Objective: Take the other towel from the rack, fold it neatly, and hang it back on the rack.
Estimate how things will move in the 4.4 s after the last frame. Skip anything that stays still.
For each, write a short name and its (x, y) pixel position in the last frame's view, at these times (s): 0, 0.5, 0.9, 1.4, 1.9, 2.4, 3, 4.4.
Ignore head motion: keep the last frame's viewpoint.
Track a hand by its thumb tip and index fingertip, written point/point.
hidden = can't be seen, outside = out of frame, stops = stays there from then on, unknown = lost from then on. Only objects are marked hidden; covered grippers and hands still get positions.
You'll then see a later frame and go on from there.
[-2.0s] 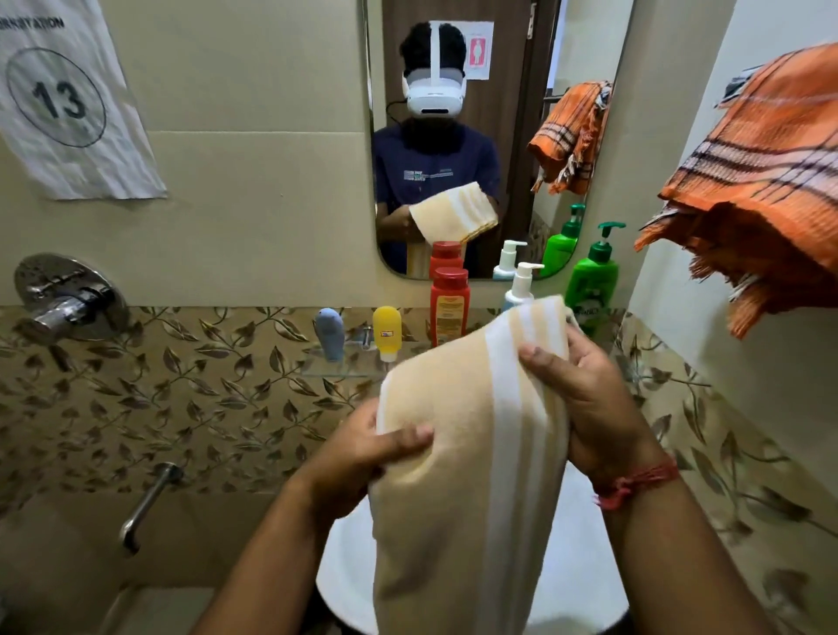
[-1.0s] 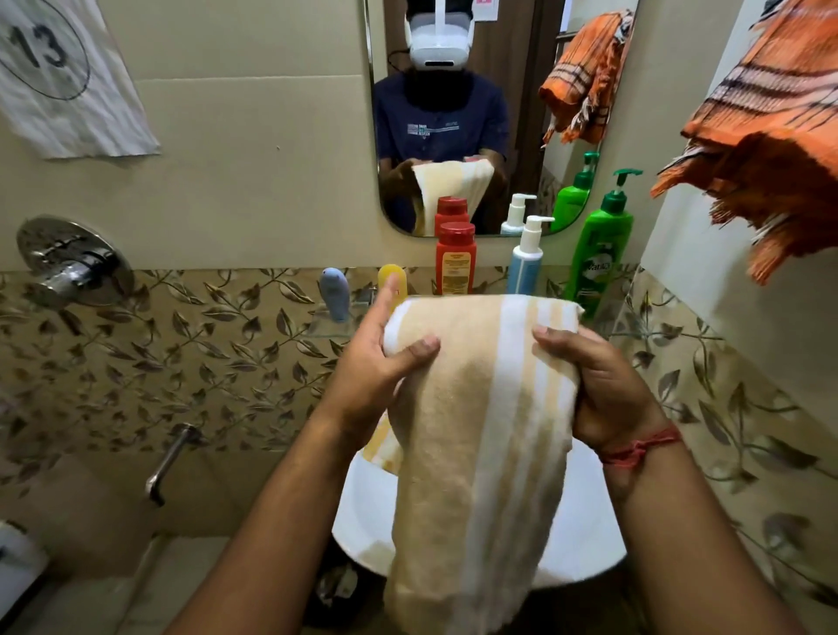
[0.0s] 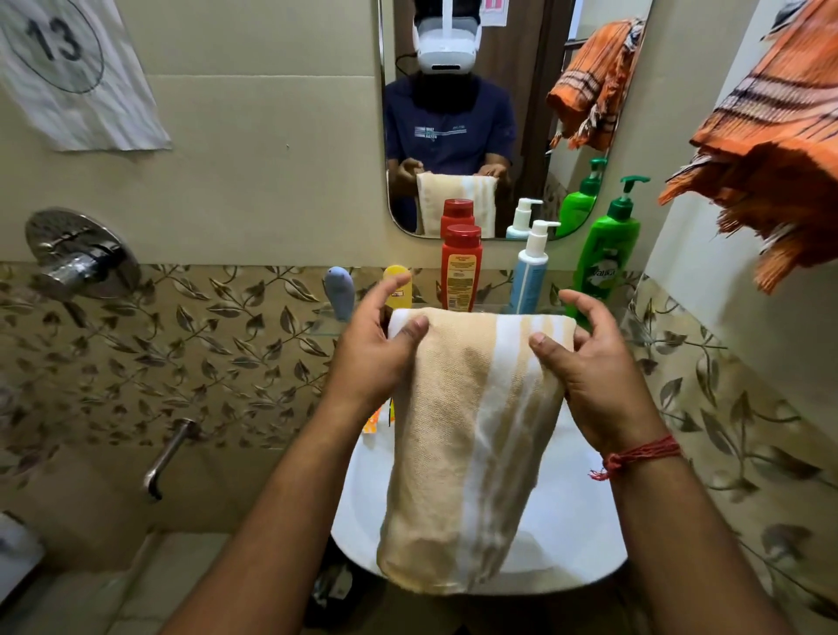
beige towel with white stripes: (469, 443) (465, 423) (479, 412) (484, 414) (500, 417) (619, 410) outside outside
left hand: (424, 317)/(408, 273) (424, 316)/(423, 279) (425, 318)/(422, 297) (415, 324)/(424, 294) (424, 330)/(447, 300) (578, 245)/(608, 218) unknown
right hand: (533, 338)/(561, 292) (546, 346)/(562, 298) (548, 331)/(564, 282) (535, 322)/(553, 285) (574, 334)/(566, 294) (806, 282)/(828, 255) unknown

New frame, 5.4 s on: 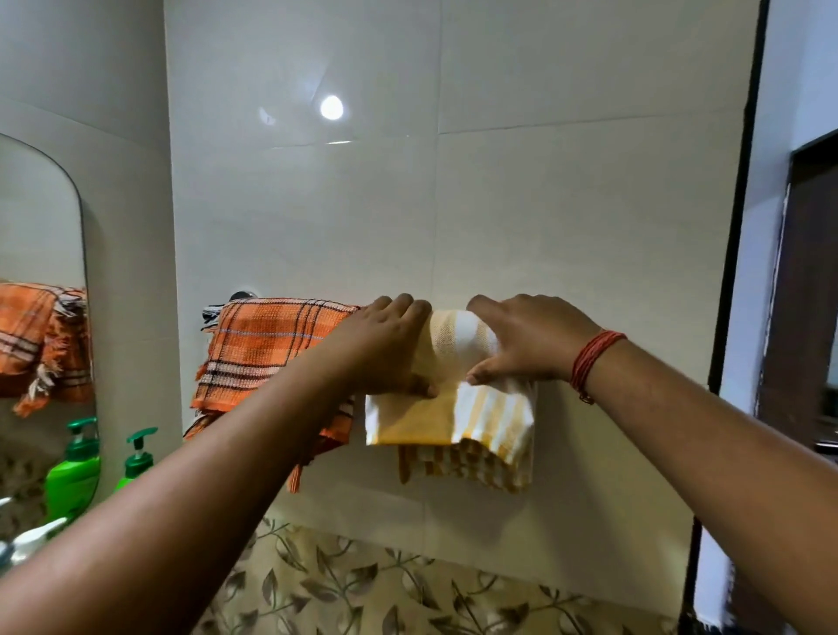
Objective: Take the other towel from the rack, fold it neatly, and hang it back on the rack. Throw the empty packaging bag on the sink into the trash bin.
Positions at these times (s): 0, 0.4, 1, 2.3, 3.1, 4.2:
beige towel with white stripes: (452, 399) (458, 416) (452, 388) hidden hidden hidden
left hand: (439, 393)/(430, 308) (463, 347)/(444, 294) (423, 533)/(389, 476) outside outside unknown
right hand: (468, 378)/(477, 318) (482, 350)/(521, 293) (476, 533)/(493, 506) outside outside unknown

